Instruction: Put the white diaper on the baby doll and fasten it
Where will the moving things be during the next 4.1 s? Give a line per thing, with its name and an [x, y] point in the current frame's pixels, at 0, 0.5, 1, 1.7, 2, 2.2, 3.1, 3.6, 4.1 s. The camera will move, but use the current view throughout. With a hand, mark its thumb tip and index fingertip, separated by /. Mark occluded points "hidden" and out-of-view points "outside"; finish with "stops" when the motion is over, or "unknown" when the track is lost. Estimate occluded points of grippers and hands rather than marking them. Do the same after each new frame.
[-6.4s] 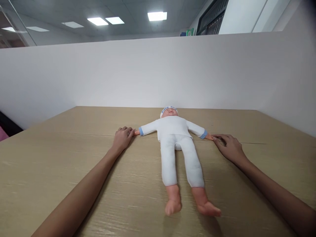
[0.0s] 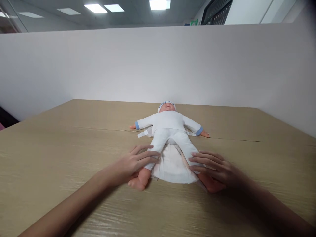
baby doll in white outfit: [170, 132] [169, 133] [169, 133] [169, 131] [169, 134] [169, 143] stops
white diaper: [172, 162] [172, 162] [171, 157] [170, 131] [169, 136] [169, 145] [169, 150] stops
left hand: [141, 171]/[161, 163] [155, 178]/[163, 164] [160, 166]/[159, 166] [164, 115]/[163, 119] [163, 119]/[162, 124] [162, 127]/[161, 131] [185, 135]/[186, 131] [191, 142]/[187, 137] [191, 148]/[187, 137]
right hand: [204, 176]/[191, 169] [208, 168]/[193, 168] [191, 172]/[182, 162] unknown

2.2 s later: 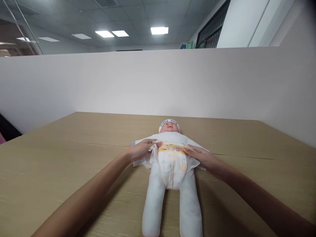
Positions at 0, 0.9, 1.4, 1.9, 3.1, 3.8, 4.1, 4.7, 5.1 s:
white diaper: [172, 164] [173, 169] [171, 169] [172, 170] [171, 166] [169, 171] [172, 174] [172, 170] [172, 169]
left hand: [164, 145]/[163, 148] [189, 154]/[190, 149] [196, 161]/[191, 155] [196, 169]/[191, 155] [154, 153]/[157, 146] [149, 150]/[145, 159] [162, 147]/[158, 157] [158, 147]/[154, 150] [161, 192]/[160, 197]
right hand: [183, 147]/[178, 148] [201, 165]/[203, 166] [199, 166]/[208, 170] [201, 165]/[213, 176] [190, 174]/[183, 154] [158, 155]/[165, 154] [157, 155]/[164, 155] [165, 146]/[166, 146] [188, 170]/[183, 154]

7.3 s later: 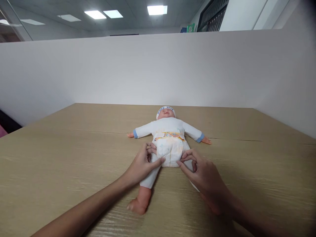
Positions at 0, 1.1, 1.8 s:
left hand: [164, 159]/[156, 151] [149, 147]/[149, 144] [151, 131]/[146, 130]
right hand: [179, 162]/[183, 159] [196, 145]/[196, 142] [188, 133]/[192, 137]

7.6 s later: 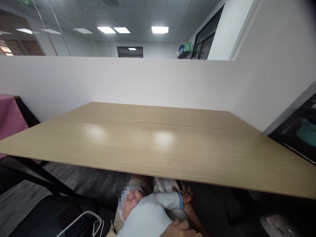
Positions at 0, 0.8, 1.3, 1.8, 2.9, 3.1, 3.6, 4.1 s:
baby doll in white outfit: hidden [148, 213] [135, 216] [164, 210] [181, 181] [178, 172] [172, 143] [168, 129]

